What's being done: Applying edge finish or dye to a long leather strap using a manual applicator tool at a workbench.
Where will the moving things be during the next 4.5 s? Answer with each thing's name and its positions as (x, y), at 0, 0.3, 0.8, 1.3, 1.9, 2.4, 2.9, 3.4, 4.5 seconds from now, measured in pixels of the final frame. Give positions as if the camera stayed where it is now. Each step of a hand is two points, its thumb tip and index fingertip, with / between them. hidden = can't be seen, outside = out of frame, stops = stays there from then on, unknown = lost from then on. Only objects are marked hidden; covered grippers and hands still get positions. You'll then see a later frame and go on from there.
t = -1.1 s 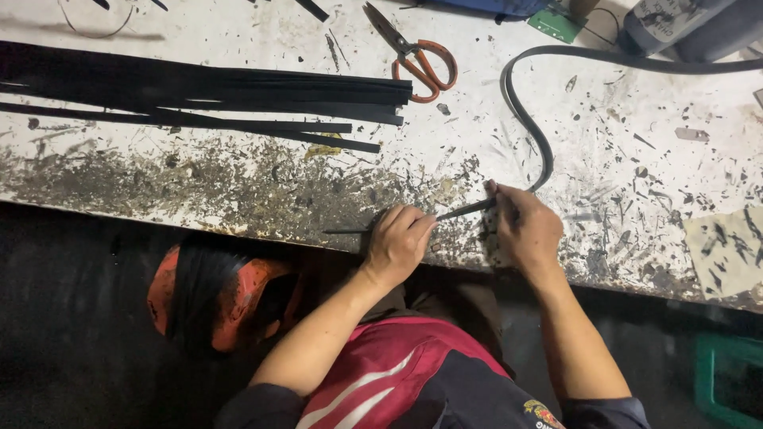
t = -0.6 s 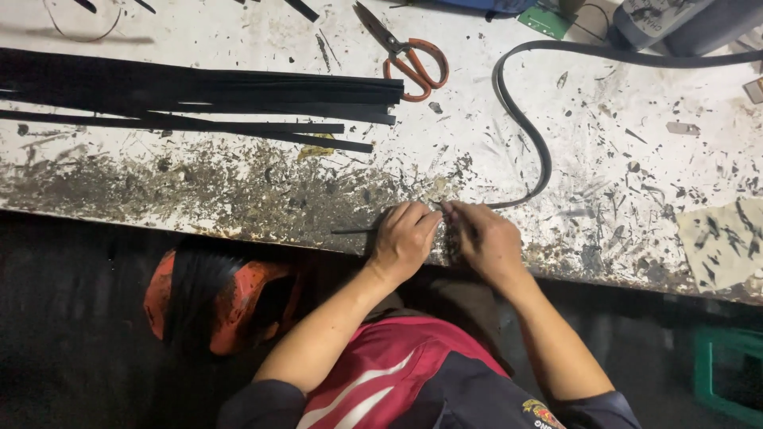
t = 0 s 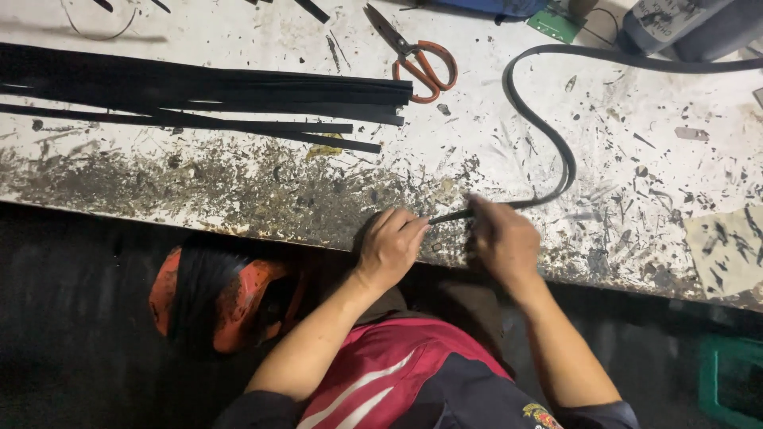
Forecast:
long black leather strap: (532, 118) (539, 119) (544, 121) (543, 122) (543, 120) (544, 120) (542, 122) (541, 122) (548, 123)
small edge dye applicator: (470, 200) (464, 208) (494, 203) (476, 202) (503, 207) (433, 225) (416, 226) (460, 209) (486, 179)
left hand: (426, 226)/(427, 223) (437, 226)/(438, 225) (446, 224)/(446, 224) (420, 230)/(419, 228) (424, 232)/(422, 230) (418, 234)/(410, 217) (413, 237)/(407, 221) (420, 236)/(407, 224) (418, 242)/(408, 219)
right hand: (480, 214)/(473, 197) (474, 220)/(462, 207) (501, 222)/(493, 203) (482, 217)/(471, 201) (513, 218)/(508, 206) (444, 238)/(438, 229) (426, 242)/(419, 232) (470, 224)/(462, 209) (499, 184)/(504, 181)

